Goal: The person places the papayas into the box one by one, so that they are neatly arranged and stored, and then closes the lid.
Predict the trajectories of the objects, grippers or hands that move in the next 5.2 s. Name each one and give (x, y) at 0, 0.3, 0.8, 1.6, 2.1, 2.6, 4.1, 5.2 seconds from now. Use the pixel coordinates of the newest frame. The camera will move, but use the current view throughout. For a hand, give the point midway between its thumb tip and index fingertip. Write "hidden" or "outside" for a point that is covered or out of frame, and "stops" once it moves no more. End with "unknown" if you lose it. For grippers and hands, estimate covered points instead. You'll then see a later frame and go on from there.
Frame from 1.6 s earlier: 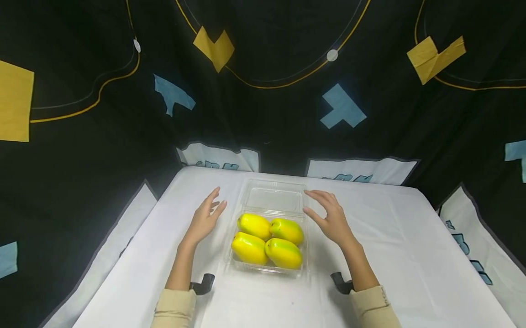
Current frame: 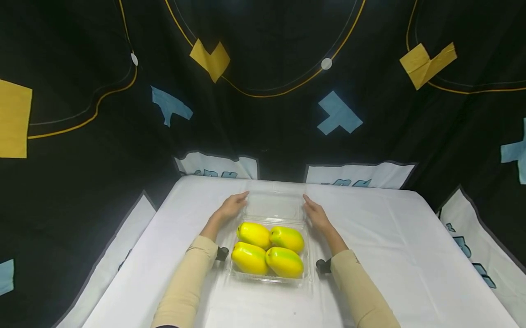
clear plastic clamshell box: (271, 236) (272, 230) (272, 231) (272, 237) (271, 240) (270, 249) stops
left hand: (242, 196) (242, 186) (237, 177) (223, 173) (227, 185) (225, 210) (223, 247) (224, 251)
right hand: (298, 198) (300, 190) (303, 181) (312, 179) (312, 189) (312, 211) (306, 256) (306, 258)

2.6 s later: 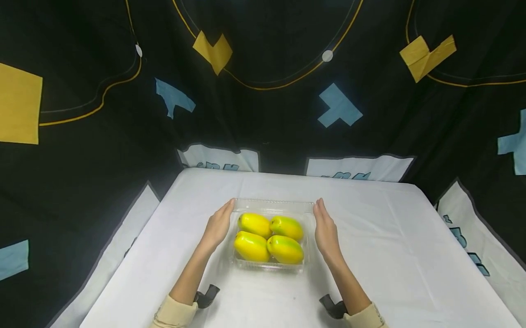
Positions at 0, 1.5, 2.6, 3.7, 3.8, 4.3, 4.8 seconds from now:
left hand: (227, 199) (225, 235) (226, 239) stops
right hand: (312, 201) (305, 244) stops

